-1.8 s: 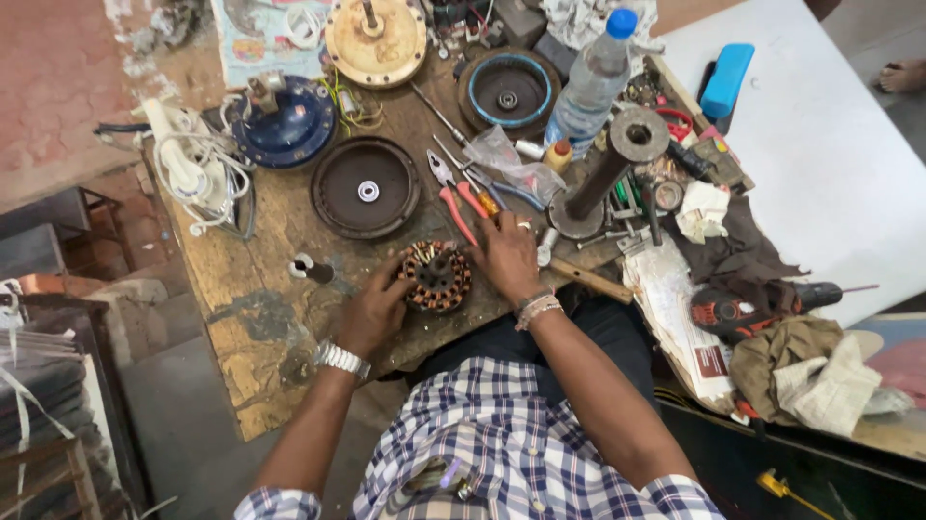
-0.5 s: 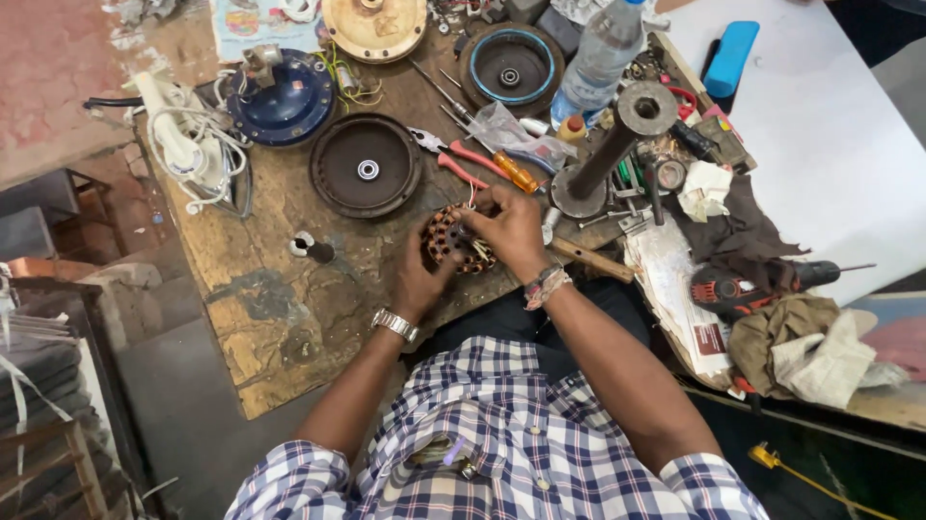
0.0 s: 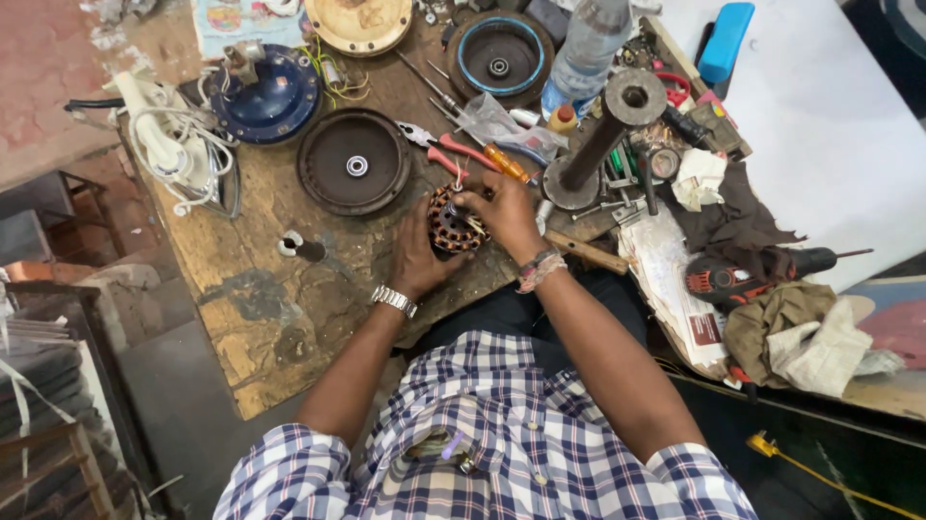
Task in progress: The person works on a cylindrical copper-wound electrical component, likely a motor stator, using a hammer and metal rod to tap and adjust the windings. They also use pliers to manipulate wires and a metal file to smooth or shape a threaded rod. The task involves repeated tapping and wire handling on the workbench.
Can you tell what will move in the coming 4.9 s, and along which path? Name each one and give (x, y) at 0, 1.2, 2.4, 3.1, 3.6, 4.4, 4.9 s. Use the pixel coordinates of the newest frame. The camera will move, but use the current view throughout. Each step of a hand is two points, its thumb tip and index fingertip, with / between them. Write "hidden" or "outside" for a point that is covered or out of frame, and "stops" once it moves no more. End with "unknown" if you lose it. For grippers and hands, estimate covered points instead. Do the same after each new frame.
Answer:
right hand: (458, 199)/(470, 185) (524, 295)/(522, 286) (526, 295)/(523, 286) (525, 295)/(524, 287) (483, 247)/(489, 227) (468, 235)/(486, 212) (474, 236)/(483, 211)

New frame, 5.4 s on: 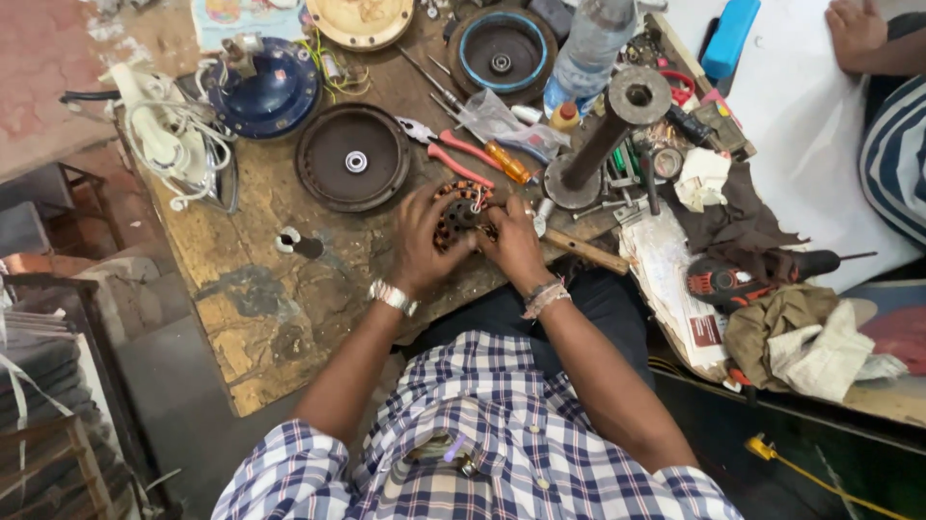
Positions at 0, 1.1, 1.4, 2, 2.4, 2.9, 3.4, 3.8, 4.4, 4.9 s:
copper-wound motor stator: (462, 218) (470, 228) (471, 230) (472, 237) (467, 235) (475, 236) stops
left hand: (474, 238)/(449, 191) (478, 210)/(478, 194) (478, 215)/(475, 201) (472, 217)/(478, 200) (475, 213)/(475, 203) (480, 237)/(479, 227) (476, 235)/(472, 229) (479, 237)/(472, 233) (479, 235)/(481, 229) (482, 234)/(487, 218)
right hand: (477, 233)/(483, 215) (476, 236)/(480, 220) (476, 239)/(480, 220) (475, 241)/(480, 220) (474, 245)/(479, 229) (476, 252)/(482, 236) (480, 251)/(486, 238) (481, 247)/(486, 233) (482, 246)/(486, 233) (482, 239)/(485, 221)

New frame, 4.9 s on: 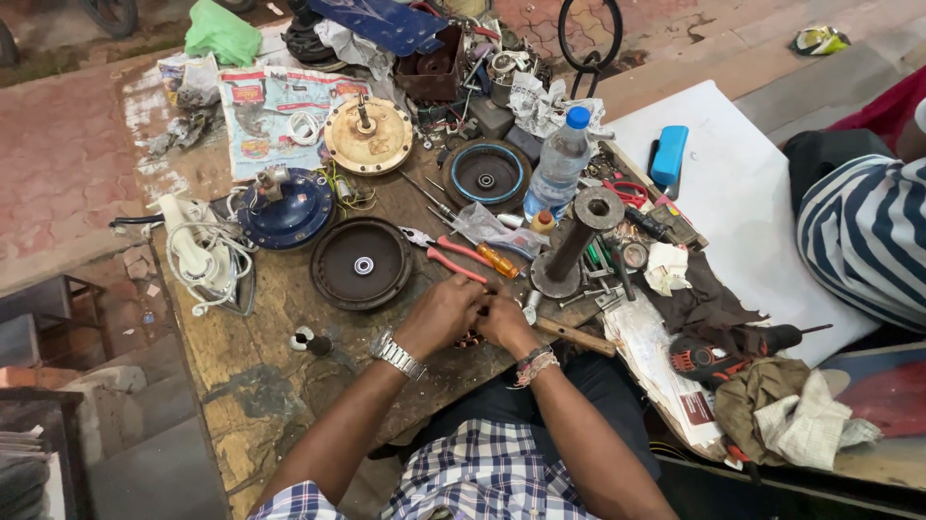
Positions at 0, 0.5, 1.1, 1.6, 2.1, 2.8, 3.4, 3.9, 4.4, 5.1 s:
copper-wound motor stator: (472, 315) (469, 314) (467, 313) (470, 317) (467, 311) (472, 313) (472, 313) (479, 319) (489, 292) (490, 297)
metal puller with threaded rod and arms: (599, 296) (599, 296) (599, 296) (599, 296) (599, 296) (599, 296) (599, 296) (599, 296) (605, 289) (621, 261)
left hand: (472, 312)/(476, 297) (471, 307)/(471, 302) (468, 309)/(473, 295) (468, 306)/(472, 294) (468, 300)/(466, 292) (471, 303)/(472, 290) (472, 305)/(474, 293) (472, 307)/(476, 290) (455, 294)/(453, 277) (514, 391)/(511, 380)
right hand: (472, 318)/(474, 301) (474, 323)/(478, 315) (469, 320)/(478, 311) (475, 326)/(483, 320) (479, 331)/(477, 324) (484, 331)/(472, 323) (487, 336)/(478, 322) (502, 353)/(489, 350) (612, 297)/(611, 282) (638, 256)/(644, 252)

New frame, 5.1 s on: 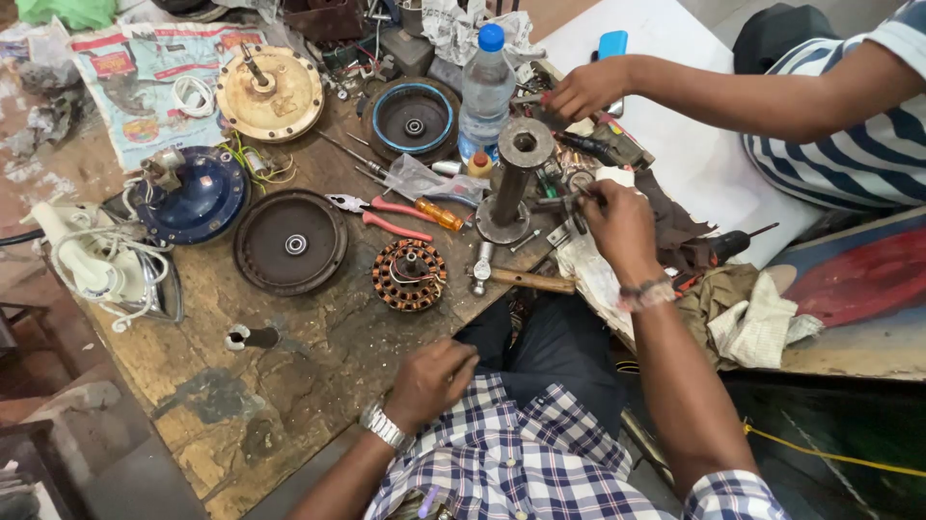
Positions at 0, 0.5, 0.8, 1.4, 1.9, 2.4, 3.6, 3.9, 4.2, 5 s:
metal puller with threaded rod and arms: (566, 205) (476, 328) (466, 339) (400, 231) (425, 245) (426, 246) (434, 259) (435, 258) (433, 269) (442, 303)
left hand: (472, 361)/(468, 351) (454, 347)/(452, 313) (426, 368)/(434, 338) (476, 488)/(490, 472) (475, 425)/(480, 411) (471, 385)/(476, 373) (449, 331)/(448, 300) (444, 319)/(414, 281) (391, 294)/(384, 266) (370, 222)/(365, 199)
right hand: (581, 198)/(588, 192) (496, 321)/(498, 307) (486, 336)/(482, 318) (453, 221)/(433, 210) (462, 232)/(451, 220) (455, 241)/(452, 226) (468, 252)/(464, 241) (479, 253)/(472, 244) (479, 263)/(472, 254) (481, 276)/(469, 265)

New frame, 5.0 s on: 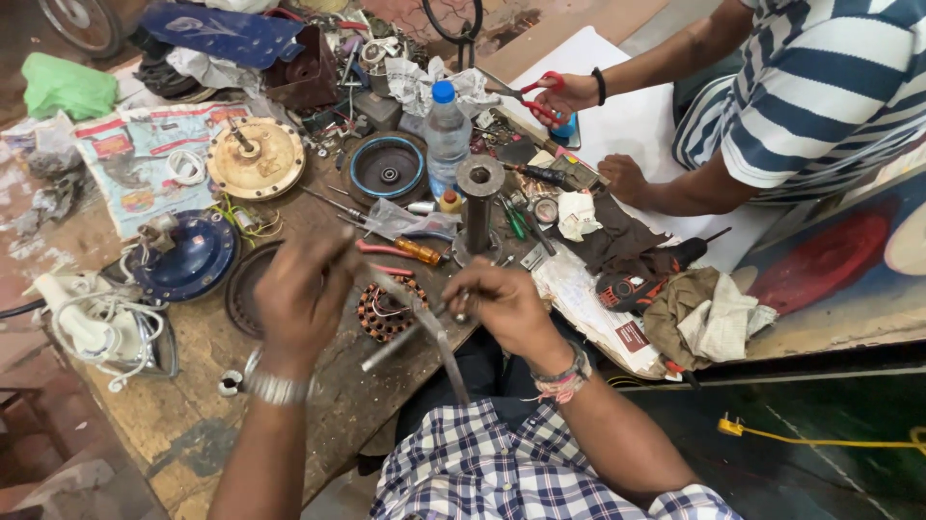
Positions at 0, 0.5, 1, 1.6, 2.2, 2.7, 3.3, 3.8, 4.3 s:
metal puller with threaded rod and arms: (421, 325) (407, 263) (406, 272) (423, 281) (421, 286) (422, 295) (428, 295) (453, 270) (415, 297)
left hand: (350, 259)/(343, 238) (466, 465)/(479, 450) (476, 453)/(486, 433) (479, 420)/(484, 396) (466, 392)/(422, 327) (455, 368)/(434, 326) (399, 342)/(368, 275) (433, 469)/(447, 468) (388, 365)/(384, 348)
right hand: (459, 298)/(445, 289) (442, 247)/(434, 238) (442, 258)/(437, 248) (463, 267)/(457, 255) (459, 271)/(452, 262) (462, 277)/(456, 268) (473, 274)/(468, 265) (496, 256)/(491, 246) (465, 277)/(458, 270)

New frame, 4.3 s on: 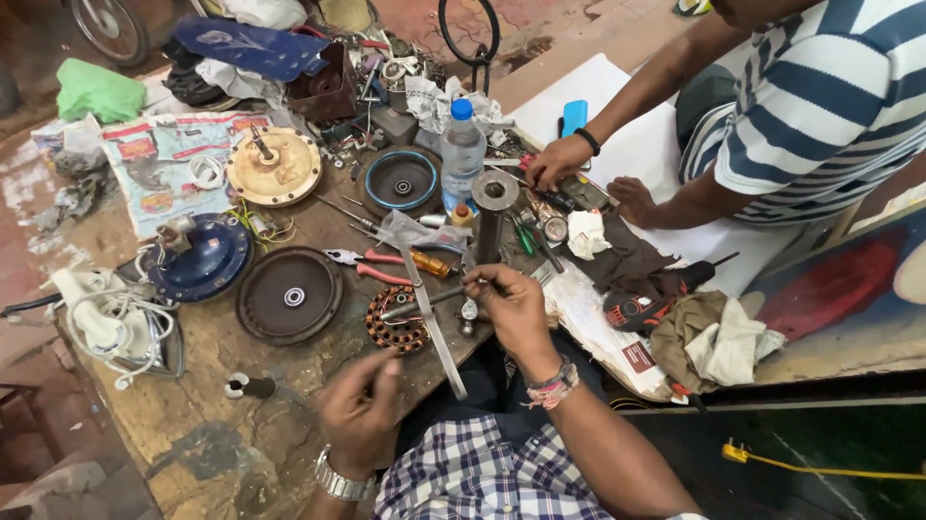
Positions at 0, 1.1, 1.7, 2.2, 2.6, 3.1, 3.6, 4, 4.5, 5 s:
left hand: (396, 368)/(392, 352) (440, 415)/(370, 322) (446, 404)/(445, 350) (441, 361)/(441, 353) (425, 361)/(382, 324) (347, 482)/(357, 421) (401, 403)/(377, 331) (391, 395)/(364, 324) (423, 387)/(420, 317) (423, 267)/(377, 213)
right hand: (475, 287)/(469, 280) (475, 295)/(470, 286) (482, 298)/(477, 288) (482, 302)/(478, 291) (486, 295)/(480, 287) (487, 295)/(478, 287) (485, 297)/(480, 286) (483, 292)/(477, 284) (488, 287)/(484, 279) (492, 292)/(488, 282)

